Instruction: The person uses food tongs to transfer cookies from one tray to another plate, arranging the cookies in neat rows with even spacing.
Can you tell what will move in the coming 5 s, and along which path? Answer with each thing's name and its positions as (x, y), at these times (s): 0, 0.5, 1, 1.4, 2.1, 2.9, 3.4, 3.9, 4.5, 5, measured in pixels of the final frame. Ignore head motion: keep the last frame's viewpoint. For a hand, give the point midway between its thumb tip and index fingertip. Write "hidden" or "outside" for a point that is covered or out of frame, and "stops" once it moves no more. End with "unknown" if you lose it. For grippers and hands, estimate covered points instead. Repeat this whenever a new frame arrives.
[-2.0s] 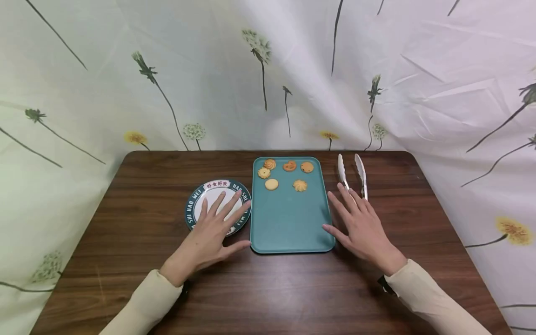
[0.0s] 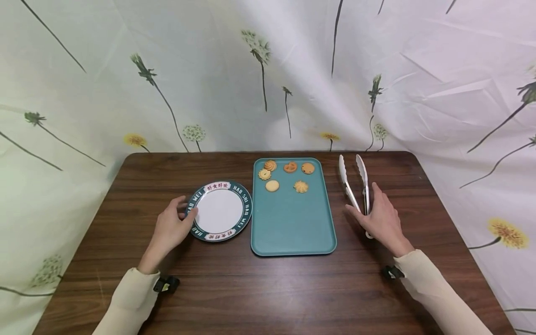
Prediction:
white-tipped metal food tongs: (356, 192) (356, 191) (357, 192) (356, 191) (355, 188) (354, 188) (353, 186) (348, 183) (344, 181) (337, 180)
right hand: (350, 193) (349, 195) (349, 195) (350, 195) (351, 193) (350, 193) (351, 191) (345, 189) (339, 186) (334, 184)

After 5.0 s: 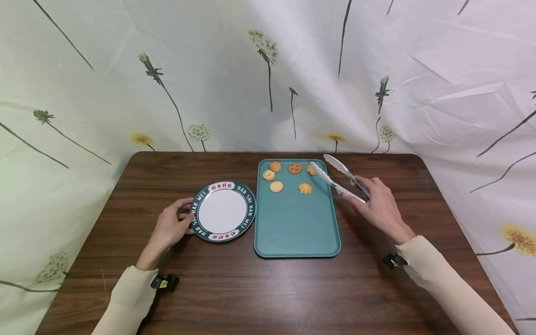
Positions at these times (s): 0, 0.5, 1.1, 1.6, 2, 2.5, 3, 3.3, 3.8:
white-tipped metal food tongs: (343, 182) (338, 183) (335, 183) stops
right hand: (339, 186) (335, 187) (331, 188) stops

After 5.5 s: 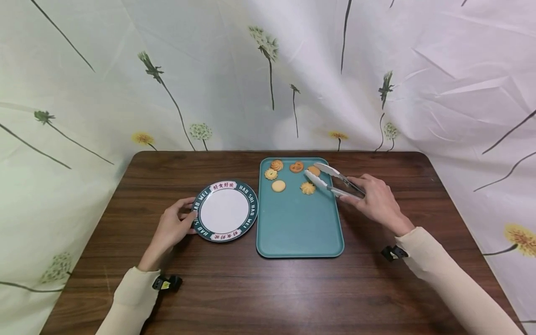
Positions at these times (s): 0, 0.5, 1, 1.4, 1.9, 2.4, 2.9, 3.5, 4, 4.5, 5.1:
white-tipped metal food tongs: (336, 183) (330, 181) (322, 180) (313, 182) (301, 185) (285, 187) (272, 196) (259, 199) (247, 199) (244, 200) (243, 201)
round golden-brown cookie: (314, 171) (306, 169) (297, 168) (287, 171) (274, 175) (256, 180) (243, 188) (230, 193) (220, 193) (218, 196) (216, 196)
right hand: (334, 187) (328, 186) (319, 186) (309, 188) (297, 192) (281, 194) (268, 201) (253, 203) (243, 203) (240, 204) (238, 205)

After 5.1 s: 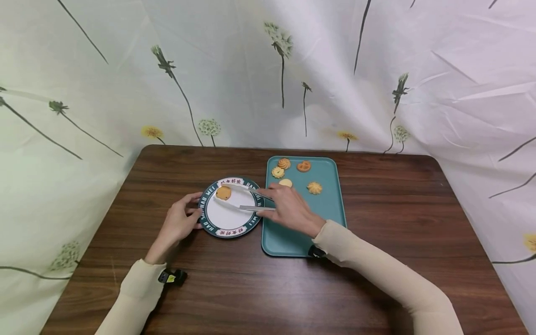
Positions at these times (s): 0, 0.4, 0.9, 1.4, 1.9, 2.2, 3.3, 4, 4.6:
white-tipped metal food tongs: (250, 199) (250, 199) (250, 196) (267, 191) (286, 187) (296, 188) (328, 192) (336, 196) (338, 198)
right hand: (246, 202) (245, 203) (246, 200) (260, 196) (279, 192) (291, 193) (322, 198) (333, 201) (336, 205)

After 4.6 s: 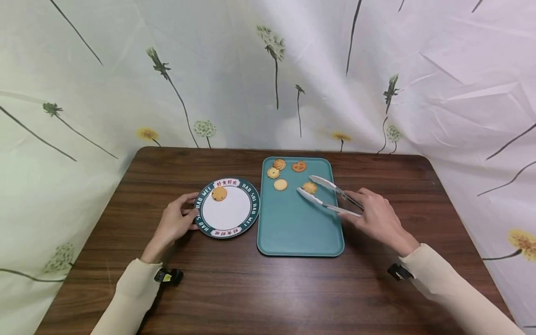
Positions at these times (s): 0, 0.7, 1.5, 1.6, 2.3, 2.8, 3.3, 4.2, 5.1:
white-tipped metal food tongs: (332, 197) (335, 199) (335, 200) (335, 200) (335, 200) (333, 197) (333, 197) (317, 190) (295, 190)
flower-shaped yellow cookie: (310, 188) (310, 188) (310, 188) (310, 188) (309, 188) (309, 187) (308, 187) (291, 180) (266, 182)
right hand: (331, 204) (334, 207) (335, 207) (335, 207) (334, 206) (333, 204) (332, 204) (314, 197) (291, 196)

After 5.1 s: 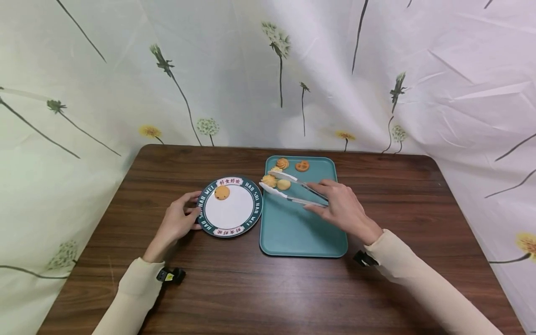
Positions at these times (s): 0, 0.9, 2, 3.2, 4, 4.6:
white-tipped metal food tongs: (298, 190) (274, 194) (268, 198) (270, 199) (292, 190) (310, 180)
flower-shaped yellow cookie: (269, 181) (245, 189) (240, 193) stops
right hand: (294, 196) (270, 198) (264, 202) (267, 201) (288, 195) (304, 184)

